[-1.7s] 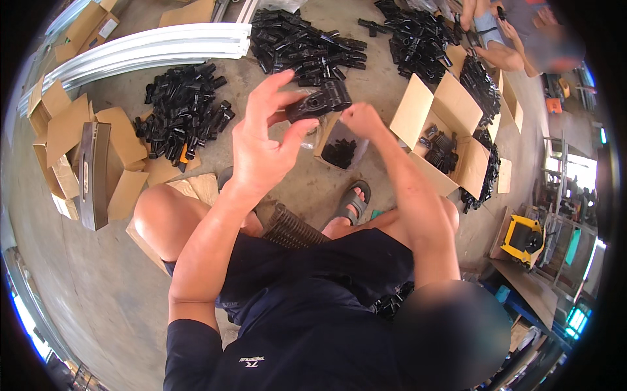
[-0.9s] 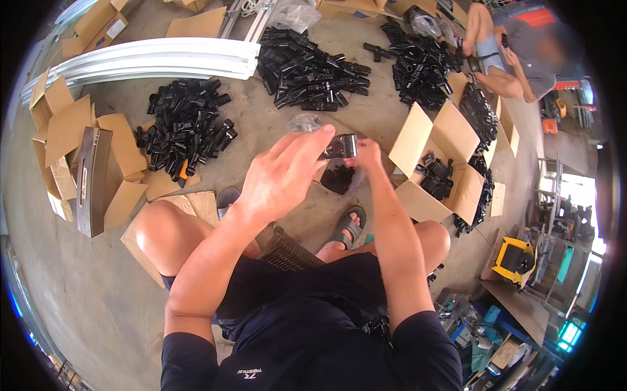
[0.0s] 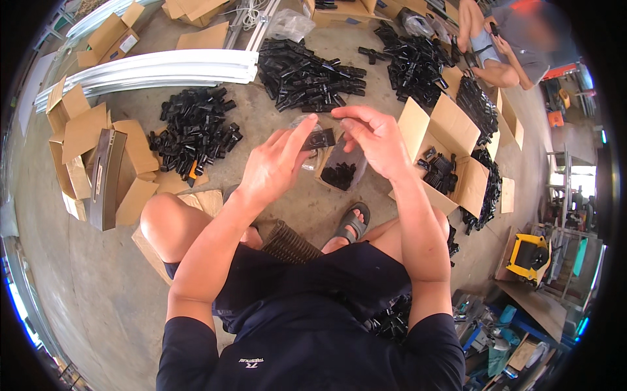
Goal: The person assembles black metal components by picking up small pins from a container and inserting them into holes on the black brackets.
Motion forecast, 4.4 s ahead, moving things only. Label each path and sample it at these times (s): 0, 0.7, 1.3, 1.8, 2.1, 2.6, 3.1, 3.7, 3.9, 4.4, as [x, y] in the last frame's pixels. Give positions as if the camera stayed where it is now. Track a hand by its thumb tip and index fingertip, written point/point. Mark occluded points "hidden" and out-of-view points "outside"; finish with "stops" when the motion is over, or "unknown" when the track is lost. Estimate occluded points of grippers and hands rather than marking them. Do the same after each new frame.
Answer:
black metal bracket: [316, 140] [312, 142] [310, 144] [279, 112] [260, 94] [224, 85] [254, 90] [268, 97] [268, 98] [315, 105]
left hand: [306, 154]/[312, 115] [303, 153]/[312, 113] [303, 153]/[311, 114] [287, 121]/[285, 115] [250, 90]/[257, 82] [214, 99]/[220, 87] [242, 102]/[249, 92] [256, 111]/[263, 99] [255, 107]/[263, 97] [303, 114]/[307, 104]
right hand: [344, 122]/[337, 117] [323, 141]/[320, 133] [326, 148]/[315, 136] [236, 148]/[222, 132] [169, 56]/[170, 40] [315, 149]/[316, 149] [308, 163]/[310, 162] [313, 158]/[315, 158] [308, 150]/[310, 149] [337, 117]/[336, 107]

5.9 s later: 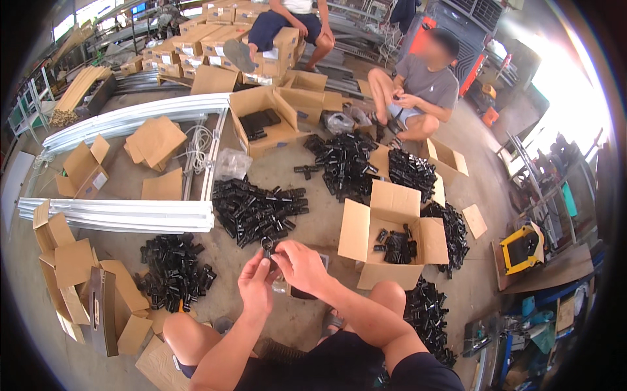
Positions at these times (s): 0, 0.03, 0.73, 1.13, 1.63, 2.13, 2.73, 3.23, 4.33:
black metal bracket: [268, 250] [269, 250] [267, 249] [268, 249] [272, 254] [274, 253] [285, 254] stops
left hand: [264, 262]/[263, 251] [265, 262]/[264, 252] [264, 260]/[263, 251] [265, 260]/[264, 252] [265, 261]/[265, 252] [268, 263]/[268, 254] [278, 264]/[279, 255] stops
right hand: [275, 256]/[282, 252] [275, 256]/[282, 252] [277, 255]/[282, 252] [278, 255]/[283, 252] [277, 259]/[285, 255] [282, 257]/[288, 256] [295, 260]/[301, 256] stops

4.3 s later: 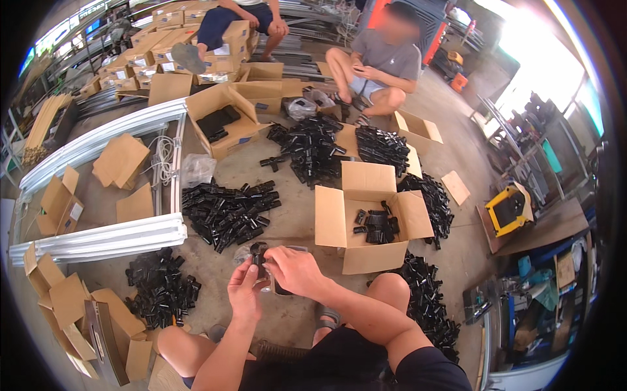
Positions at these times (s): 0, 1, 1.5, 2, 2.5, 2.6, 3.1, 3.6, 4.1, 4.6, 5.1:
right hand: [268, 264]/[272, 258] [262, 266]/[271, 264] [261, 265]/[269, 261] [262, 267]/[265, 260] [261, 265]/[270, 264] [260, 265]/[271, 264] [260, 279]/[257, 243] [263, 281]/[251, 248] [262, 279]/[252, 249] [259, 278]/[254, 249] [265, 266]/[264, 259]

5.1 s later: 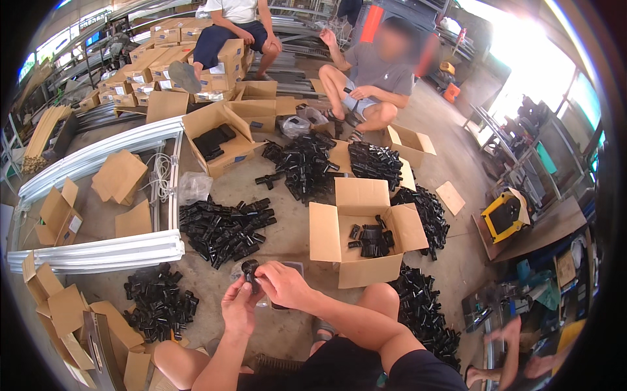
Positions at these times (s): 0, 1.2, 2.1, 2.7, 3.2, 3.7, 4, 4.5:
right hand: [261, 280]/[260, 273] [256, 280]/[262, 277] [259, 279]/[264, 278] [255, 294]/[248, 258] [258, 296]/[244, 266] stops

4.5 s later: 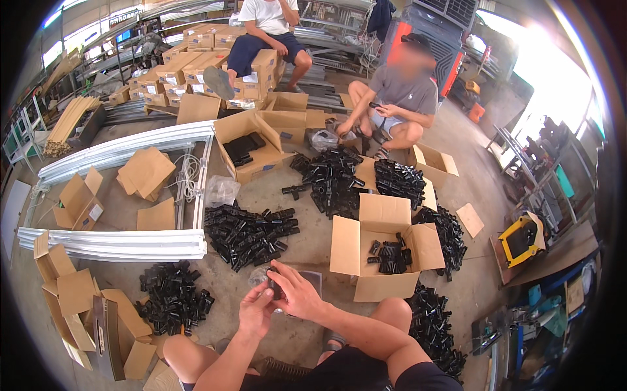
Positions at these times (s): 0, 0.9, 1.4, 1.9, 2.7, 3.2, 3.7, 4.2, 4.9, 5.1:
black metal bracket: [275, 283] [257, 286] [254, 293] [289, 259] [281, 249] [291, 250] stops
left hand: [270, 292]/[270, 283] [250, 291]/[250, 283] [246, 305]/[244, 292] [284, 268]/[282, 254] [278, 261]/[276, 249] [288, 260]/[286, 249] [292, 263]/[286, 247] [298, 266]/[295, 247] [294, 263]/[291, 247] [293, 263]/[290, 247]
right hand: [274, 299]/[270, 271] [257, 301]/[253, 272] [266, 302]/[266, 293] [297, 265]/[300, 260] [287, 258]/[287, 256] [296, 258]/[295, 257] [298, 257]/[296, 259] [304, 256]/[294, 254] [303, 256]/[298, 259] [301, 257]/[299, 257]

